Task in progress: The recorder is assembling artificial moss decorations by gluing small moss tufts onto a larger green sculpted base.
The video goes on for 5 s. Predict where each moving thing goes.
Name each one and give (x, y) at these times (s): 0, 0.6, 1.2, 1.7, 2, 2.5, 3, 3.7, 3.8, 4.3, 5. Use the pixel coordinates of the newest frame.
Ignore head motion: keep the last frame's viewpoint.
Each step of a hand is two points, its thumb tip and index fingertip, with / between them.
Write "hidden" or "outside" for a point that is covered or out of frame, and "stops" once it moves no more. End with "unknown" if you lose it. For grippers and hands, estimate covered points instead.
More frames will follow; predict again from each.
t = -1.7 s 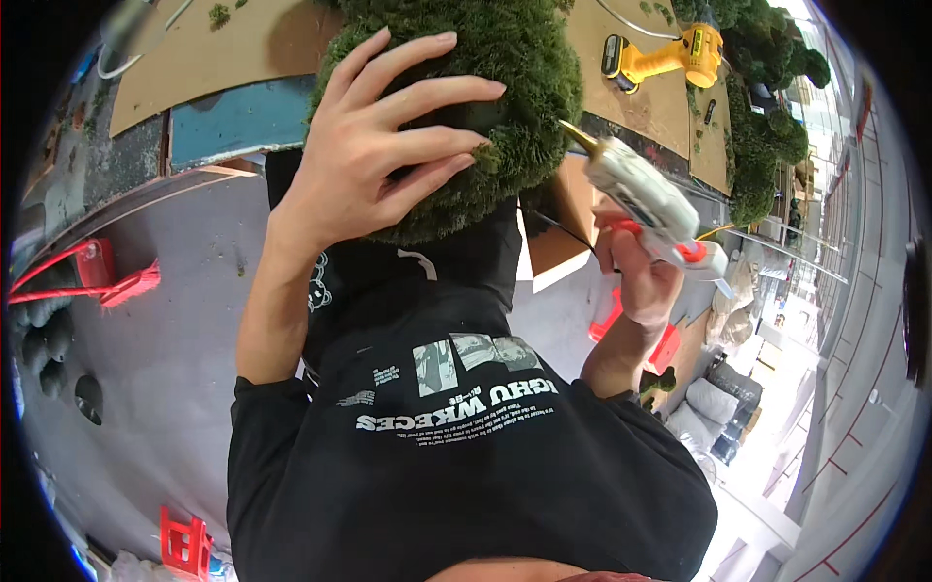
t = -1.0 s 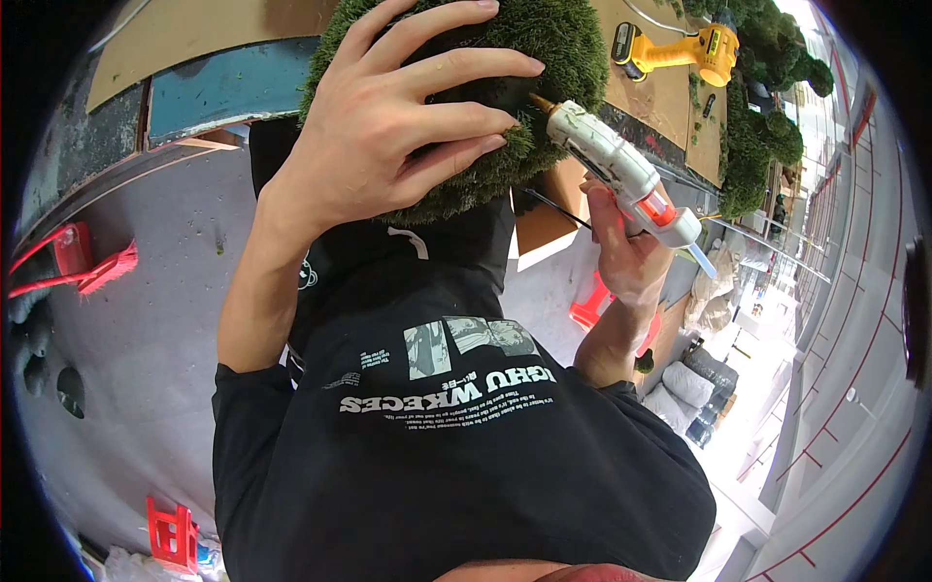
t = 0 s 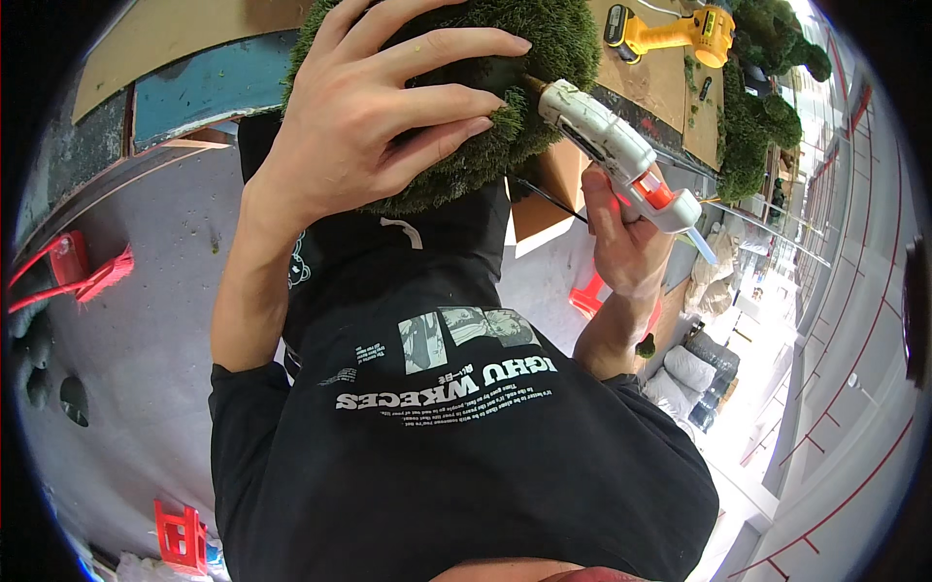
white hot glue gun: (609, 145) (607, 148) (610, 146) (612, 145) (612, 144) (611, 144) (609, 148) (622, 89) (613, 76) (625, 75) (625, 75)
small green moss tuft: (507, 116) (506, 115) (505, 115) (507, 115) (506, 114) (505, 114) (506, 113) (486, 114) (485, 112) (477, 110) (492, 106)
left hand: (466, 122)/(472, 107) (473, 124)/(475, 105) (476, 122)/(481, 105) (470, 122)/(476, 104) (475, 120)/(480, 104) (471, 123)/(476, 106) (474, 119)/(482, 104) (446, 107)/(465, 97) (446, 106)/(464, 96) (443, 112)/(456, 94) (459, 111)/(459, 95)
right hand: (579, 176)/(589, 153) (578, 181)/(588, 161) (585, 180)/(596, 159) (586, 181)/(596, 152) (587, 179)/(598, 153) (590, 182)/(601, 157) (596, 197)/(606, 176) (613, 97)/(606, 104) (605, 89)/(599, 94) (518, 178)/(531, 116) (492, 136)/(506, 103)

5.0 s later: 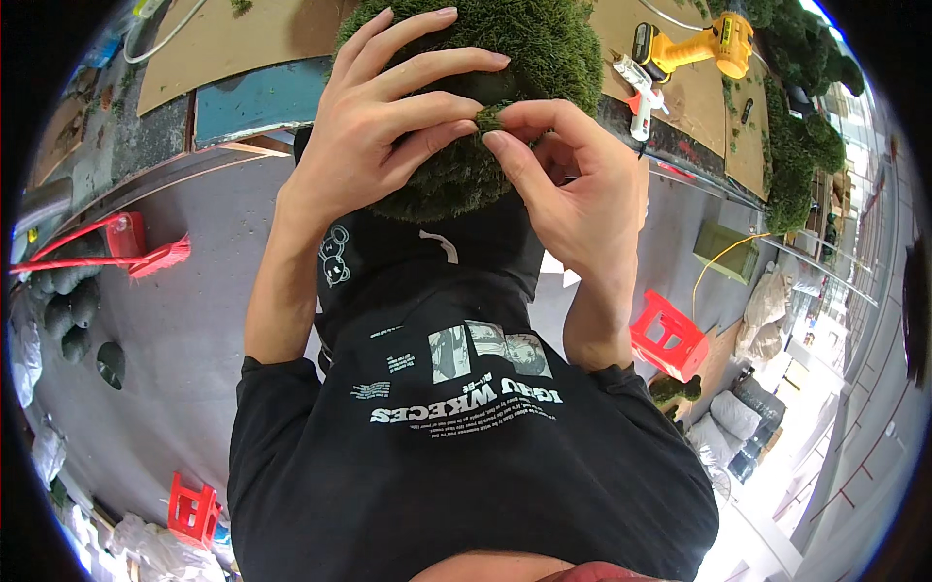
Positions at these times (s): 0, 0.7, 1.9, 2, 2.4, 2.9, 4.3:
small green moss tuft: (489, 119) (506, 125) (531, 91) (532, 89) (528, 88) (537, 91) (536, 82)
left hand: (462, 126)/(462, 111) (464, 126)/(472, 114) (475, 133)/(478, 115) (477, 133)/(480, 114) (475, 135)/(482, 117) (477, 136)/(480, 120) (478, 129)/(473, 116)
right hand: (488, 146)/(501, 116) (505, 136)/(514, 113) (536, 94)/(541, 87) (535, 93)/(541, 87) (533, 90)/(542, 85) (541, 93)/(545, 82) (553, 75)/(561, 82)

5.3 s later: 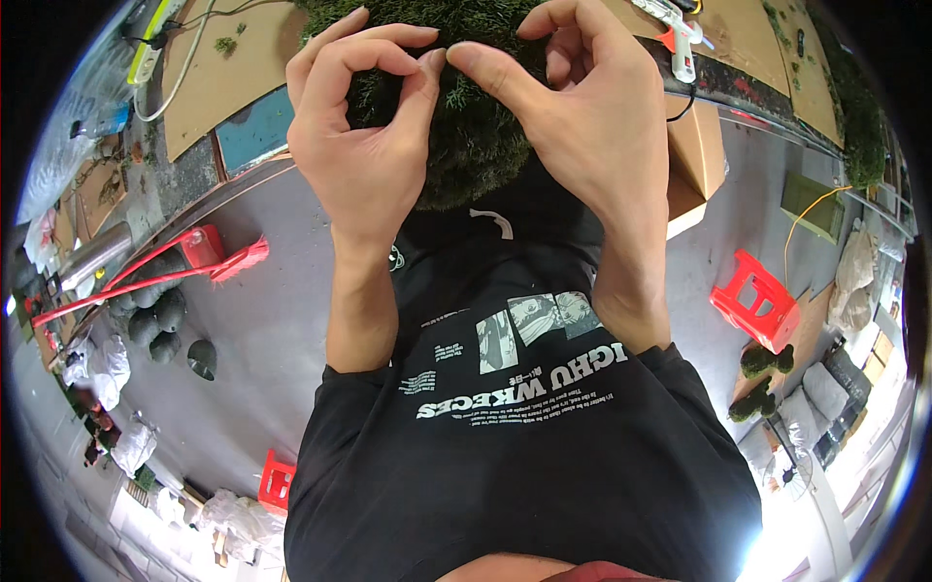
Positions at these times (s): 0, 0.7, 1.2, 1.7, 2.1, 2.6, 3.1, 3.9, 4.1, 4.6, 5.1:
yellow cordless drill: outside outside outside outside outside outside outside (782, 223) (610, 237) (567, 201) (546, 198)
small green moss tuft: (460, 70) (466, 72) (465, 70) (472, 68) (483, 66) hidden hidden hidden hidden hidden hidden
left hand: (434, 57)/(410, 61) (430, 61)/(417, 68) (435, 61)/(424, 70) (415, 73)/(418, 51) (409, 72)/(419, 52) (408, 81)/(424, 73) (401, 103)/(443, 95) (420, 106)/(449, 100) stops
right hand: (484, 46)/(542, 44) (475, 50)/(539, 36) (472, 46)/(538, 33) (476, 40)/(543, 26) (495, 37)/(525, 29) (729, 40)/(738, 40) unknown

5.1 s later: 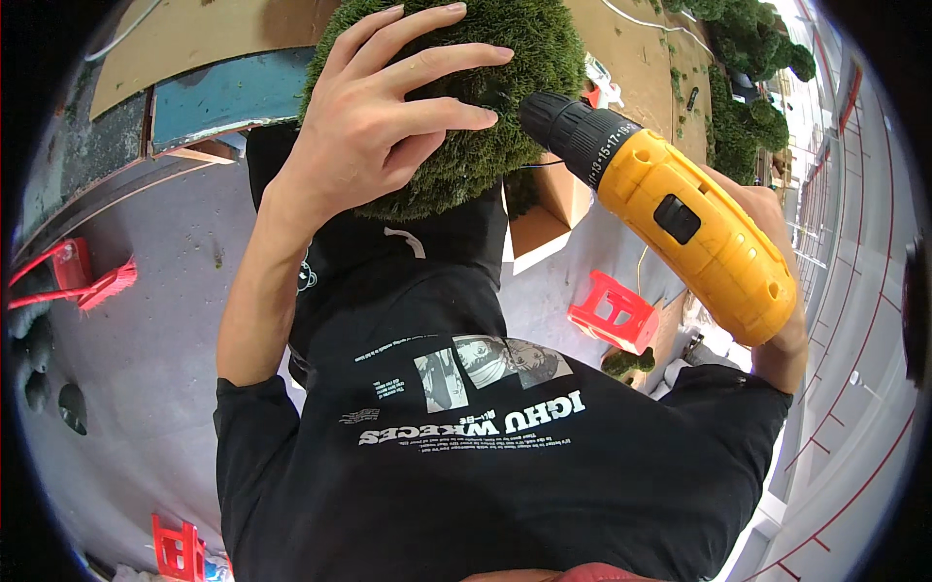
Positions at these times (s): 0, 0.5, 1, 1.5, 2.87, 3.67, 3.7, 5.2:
white hot glue gun: (600, 81) (600, 81) (600, 81) (600, 81) (600, 81) (600, 81) (600, 81) (584, 168)
yellow cordless drill: (674, 215) (670, 211) (662, 212) (631, 177) (698, 64) (680, 67) stops
left hand: (444, 114)/(485, 116) (448, 114)/(482, 116) (451, 114)/(485, 115) (446, 117)/(473, 116) (410, 114)/(464, 114) (405, 122)/(463, 115) (406, 120)/(463, 114) (429, 116)/(476, 112)
right hand: (672, 251)/(684, 209) (675, 243)/(699, 209) (674, 270)/(698, 209) (659, 237)/(680, 183) (686, 44)/(700, 41) (665, 118)/(668, 115) (653, 118)/(656, 116) (548, 202)/(555, 157)

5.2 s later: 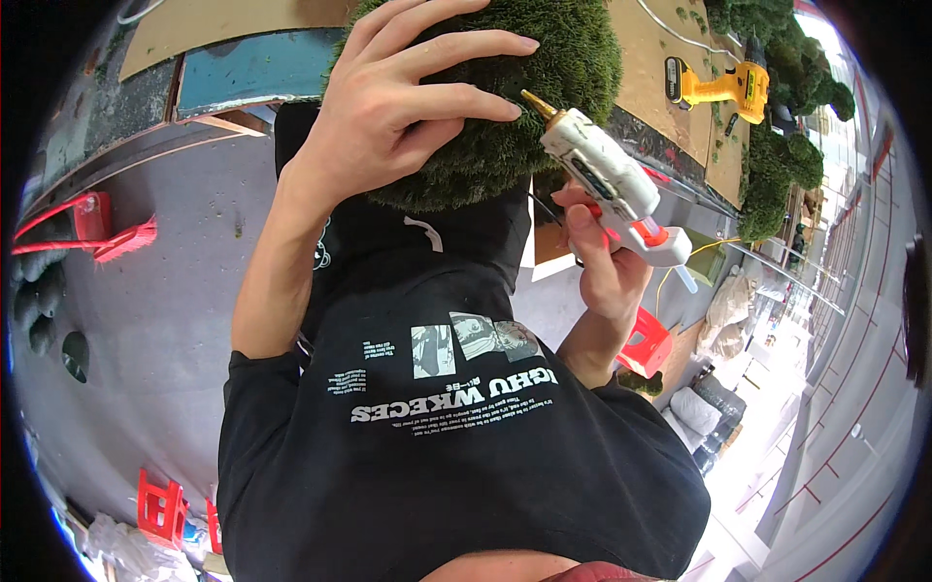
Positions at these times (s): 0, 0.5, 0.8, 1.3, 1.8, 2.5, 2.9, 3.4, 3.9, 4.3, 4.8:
white hot glue gun: (609, 178) (593, 175) (593, 172) (594, 171) (596, 172) (595, 175) (587, 177) (709, 167) (646, 86) (653, 77) (653, 77)
small green moss tuft: hidden hidden hidden hidden hidden hidden hidden hidden hidden outside (647, 14)
right hand: (569, 209)/(581, 163) (557, 200)/(574, 182) (556, 197)/(574, 178) (559, 198)/(573, 177) (558, 199)/(575, 183) (556, 208)/(576, 199) (549, 216)/(576, 206) (691, 170)/(680, 169) (649, 91)/(654, 95) outside (658, 12)/(646, 6)

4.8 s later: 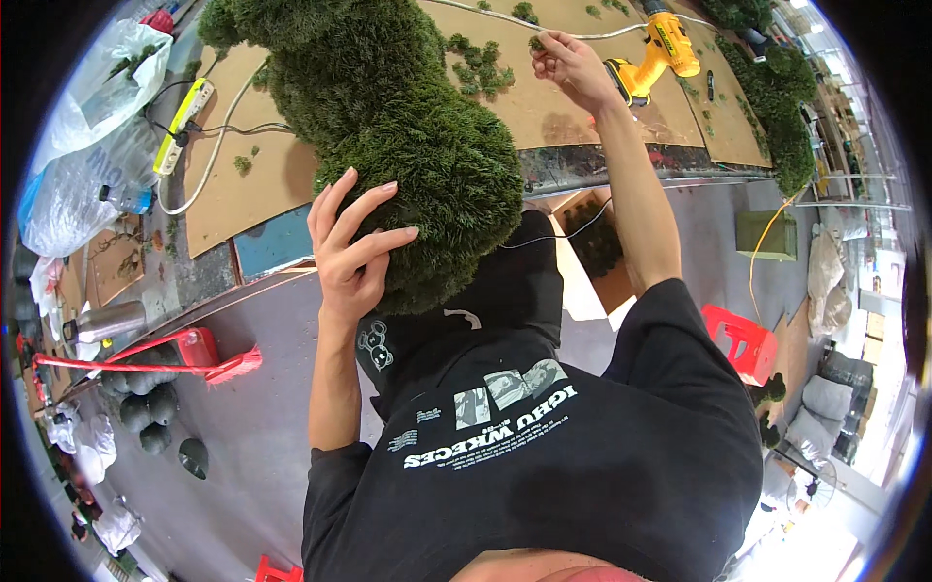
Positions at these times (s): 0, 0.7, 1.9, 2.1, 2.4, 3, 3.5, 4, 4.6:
small green moss tuft: (537, 47) (534, 125) (439, 203) (439, 198) (438, 197) stops
left hand: (384, 242)/(411, 230) (392, 236)/(417, 229) (403, 234)/(414, 227) (405, 234)/(415, 227) unknown
right hand: (542, 39)/(533, 40) (544, 129)/(531, 108) (447, 207)/(441, 194) (448, 203)/(444, 192) (447, 202)/(442, 191) (441, 202)/(440, 192) (439, 197)/(443, 186) (437, 195)/(452, 187) (439, 194)/(451, 185)

